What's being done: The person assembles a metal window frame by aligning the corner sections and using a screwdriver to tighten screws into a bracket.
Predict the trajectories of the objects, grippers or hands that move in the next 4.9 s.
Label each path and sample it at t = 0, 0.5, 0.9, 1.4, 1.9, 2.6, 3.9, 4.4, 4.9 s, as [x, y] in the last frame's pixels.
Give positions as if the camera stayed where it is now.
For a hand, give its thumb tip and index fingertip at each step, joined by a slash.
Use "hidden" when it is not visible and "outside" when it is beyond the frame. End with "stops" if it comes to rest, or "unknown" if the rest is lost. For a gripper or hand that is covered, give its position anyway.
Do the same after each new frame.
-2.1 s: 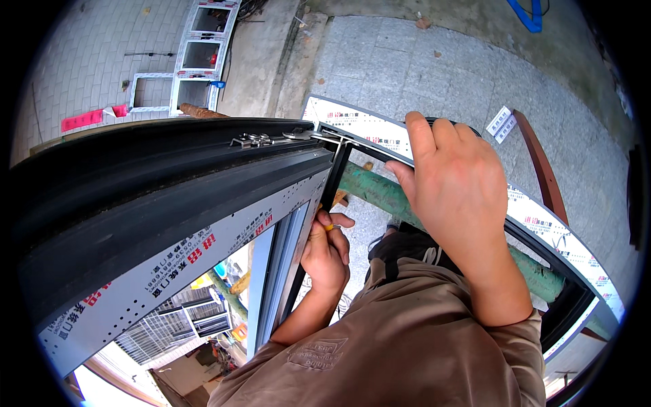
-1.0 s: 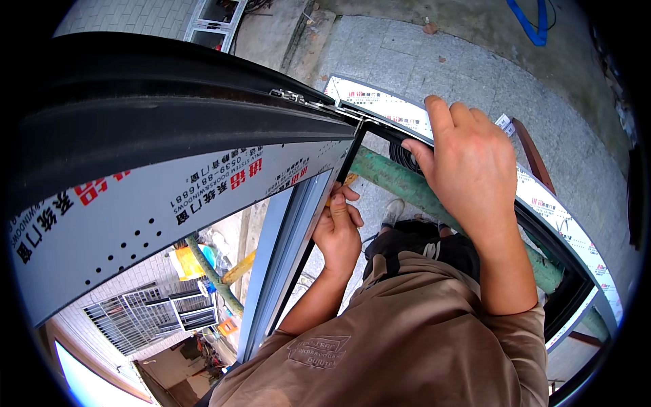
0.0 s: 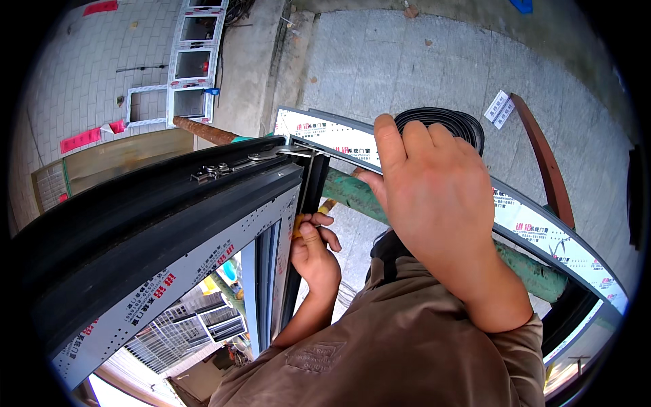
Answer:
yellow-handled screwdriver: [299, 221] [290, 228] [284, 229] [302, 214] [315, 208] [313, 200] [297, 218] [296, 226] [294, 228]
left hand: [302, 224]/[312, 214] [294, 229]/[303, 221] [290, 230]/[299, 219] [303, 215]/[316, 206] [315, 205]/[328, 195] [314, 199]/[327, 190] [299, 218]/[316, 215] [303, 225]/[312, 219] [301, 228]/[309, 218]
right hand: [375, 180]/[392, 133] [380, 186]/[387, 130] [383, 183]/[389, 137] [357, 157]/[375, 138] [337, 145]/[352, 117] [334, 139]/[355, 122] [329, 157]/[348, 127] [341, 156]/[351, 140] [342, 158]/[353, 148]

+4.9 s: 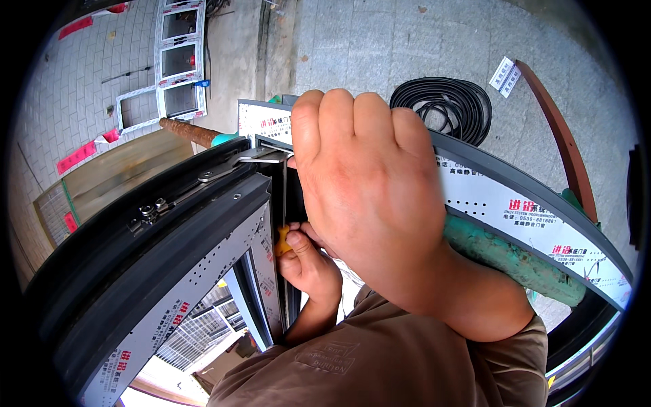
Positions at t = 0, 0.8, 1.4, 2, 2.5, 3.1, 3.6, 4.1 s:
yellow-handled screwdriver: [284, 234] [289, 229] [291, 227] [296, 224] [306, 203] [302, 189] stops
left hand: [292, 235]/[300, 221] [293, 228]/[305, 219] [295, 229]/[305, 218] [297, 224]/[313, 213] [303, 206]/[321, 192] [305, 193]/[330, 185] [305, 191]/[329, 182] [302, 191]/[324, 179]
right hand: [326, 154]/[337, 141] [327, 148]/[334, 124] [328, 146]/[334, 117] [314, 156]/[329, 109] [308, 140]/[335, 107] [308, 116]/[339, 89] [330, 121]/[346, 85] [333, 138]/[344, 86]

